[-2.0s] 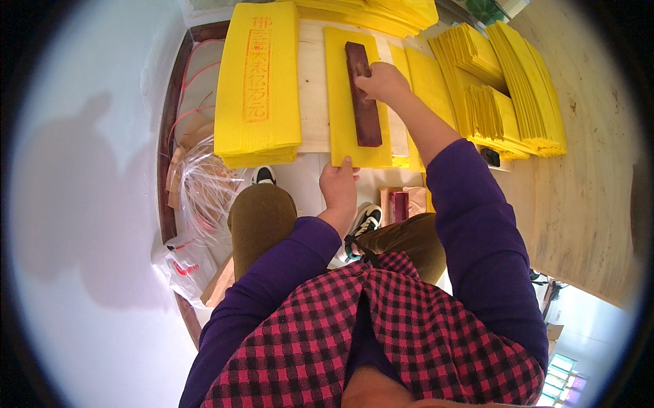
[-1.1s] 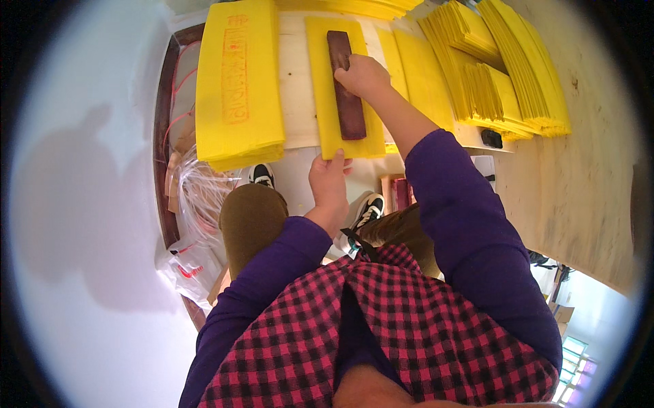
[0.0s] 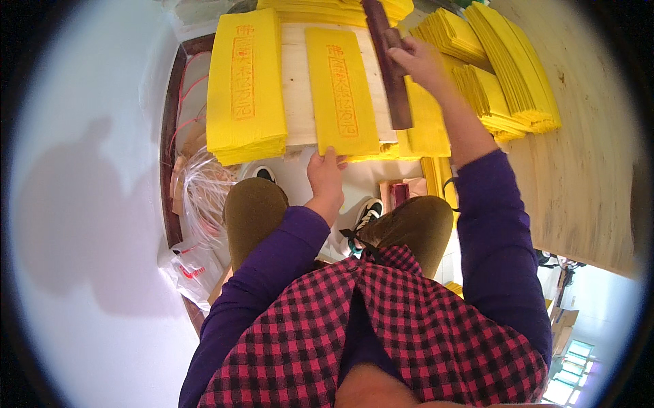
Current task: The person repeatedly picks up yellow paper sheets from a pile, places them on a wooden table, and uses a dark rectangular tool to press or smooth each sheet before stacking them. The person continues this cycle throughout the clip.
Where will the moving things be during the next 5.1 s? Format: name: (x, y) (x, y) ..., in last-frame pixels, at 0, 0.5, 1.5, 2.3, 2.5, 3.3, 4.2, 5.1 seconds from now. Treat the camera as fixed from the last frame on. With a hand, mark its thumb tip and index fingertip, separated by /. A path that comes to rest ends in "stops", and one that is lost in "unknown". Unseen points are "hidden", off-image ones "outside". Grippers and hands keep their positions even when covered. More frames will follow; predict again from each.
dark wooden stamp block: (389, 63) (465, 183) (399, 215) (425, 215) stops
yellow paper sheet with red stamp: (341, 91) (347, 94) (340, 95) (350, 95) (351, 95) (367, 127) outside outside
left hand: (331, 148)/(335, 147) (322, 147)/(325, 145) (301, 140)/(304, 137) (312, 142)/(309, 136) (315, 142)/(314, 136) (330, 187)/(335, 174) outside (387, 140)/(388, 139)
right hand: (391, 51)/(396, 51) (468, 189)/(471, 185) (402, 214)/(403, 215) (443, 175)/(437, 175) (453, 164)/(445, 165) (374, 116)/(351, 117) outside (448, 149)/(450, 148)

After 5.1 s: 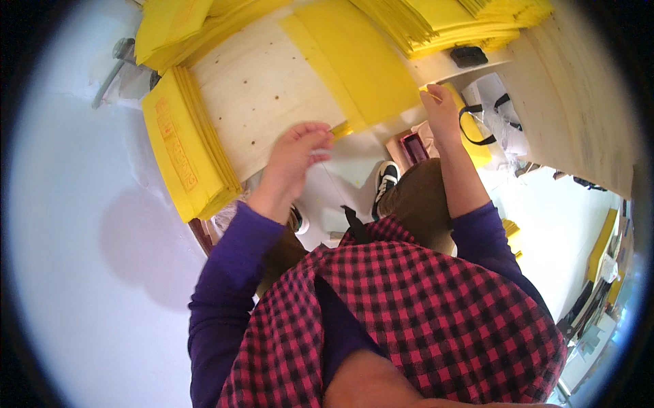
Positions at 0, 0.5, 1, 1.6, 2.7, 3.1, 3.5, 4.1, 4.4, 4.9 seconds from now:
bunch of plain yellow paper sheets: (349, 63) (350, 64) (335, 77) (343, 75) (340, 89) (341, 86) (341, 84) (343, 76) (353, 92) (357, 100)
left hand: (323, 132)/(327, 128) (359, 123)/(361, 126) (321, 145)/(319, 149) (333, 133)/(331, 118) (321, 136)/(328, 134) (325, 134)/(325, 129) (325, 128)/(327, 123) (335, 95)/(337, 89) (340, 107)/(343, 101) (339, 91)/(340, 86)
right hand: (423, 92)/(429, 87) (408, 90)/(407, 91) (385, 114)/(381, 115) (377, 118)/(370, 116) (377, 113)/(367, 121) (376, 115)/(369, 120) (380, 108)/(368, 111) (384, 100)/(367, 102) (388, 96)/(373, 97) (396, 87)/(377, 86)

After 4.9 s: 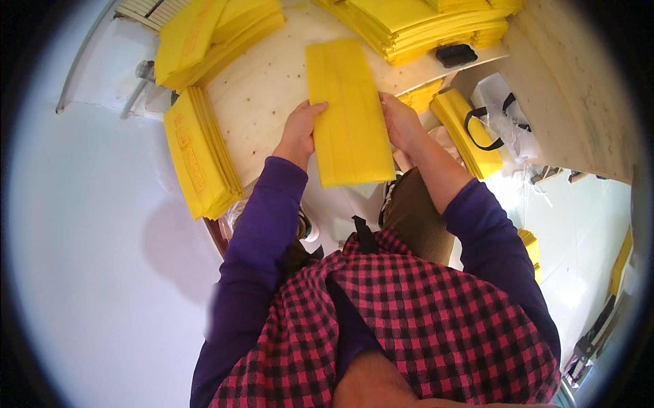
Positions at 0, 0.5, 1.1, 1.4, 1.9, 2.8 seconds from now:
bunch of plain yellow paper sheets: (349, 110) (356, 116) (359, 120) (362, 121) (362, 122) (353, 123)
left hand: (325, 102)/(329, 98) (328, 106)/(334, 100) (323, 109)/(341, 107) (327, 109)/(344, 107) (330, 110)/(346, 109) (333, 114)/(345, 114)
right hand: (382, 94)/(365, 95) (397, 90)/(377, 89) (386, 95)/(366, 101) (392, 94)/(368, 99) (380, 105)/(368, 111) (379, 102)/(364, 106)

